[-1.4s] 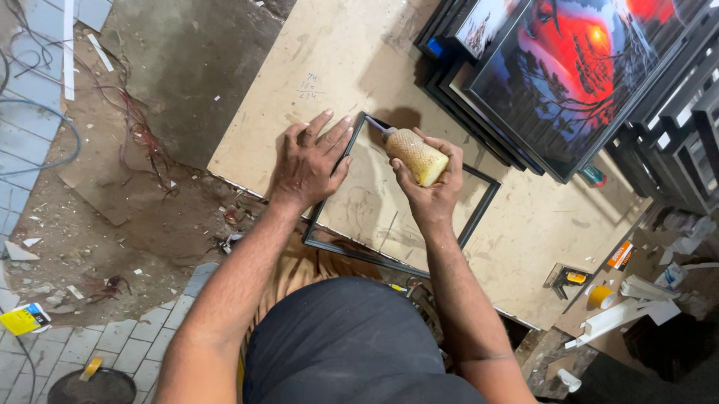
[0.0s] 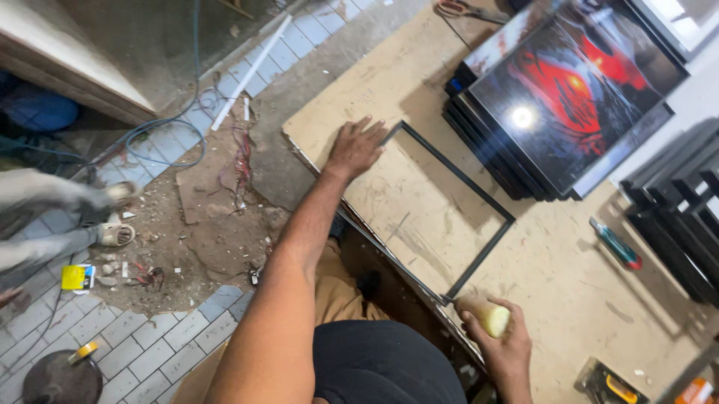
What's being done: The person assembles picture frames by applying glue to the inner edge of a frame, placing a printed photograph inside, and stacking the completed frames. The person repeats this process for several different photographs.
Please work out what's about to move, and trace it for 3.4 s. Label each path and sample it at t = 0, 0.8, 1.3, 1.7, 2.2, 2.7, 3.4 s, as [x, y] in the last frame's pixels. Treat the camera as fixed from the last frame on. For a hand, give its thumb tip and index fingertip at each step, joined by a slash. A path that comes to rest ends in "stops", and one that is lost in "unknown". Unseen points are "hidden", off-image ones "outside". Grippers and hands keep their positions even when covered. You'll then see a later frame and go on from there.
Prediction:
yellowish glue squeeze bottle: [483, 314] [488, 235] [444, 196] [428, 155] [413, 160] [350, 219] [478, 323]
left hand: [393, 145]/[392, 118] [244, 171]/[215, 146] [359, 159]/[367, 141] [362, 173]/[374, 156] [362, 175]/[375, 158] [360, 175]/[375, 156] [366, 166]/[381, 143]
right hand: [470, 313]/[492, 300] [503, 220]/[487, 215] [439, 195]/[458, 192] [417, 150]/[443, 150] [398, 161]/[424, 155] [339, 225]/[360, 204] [463, 322]/[493, 314]

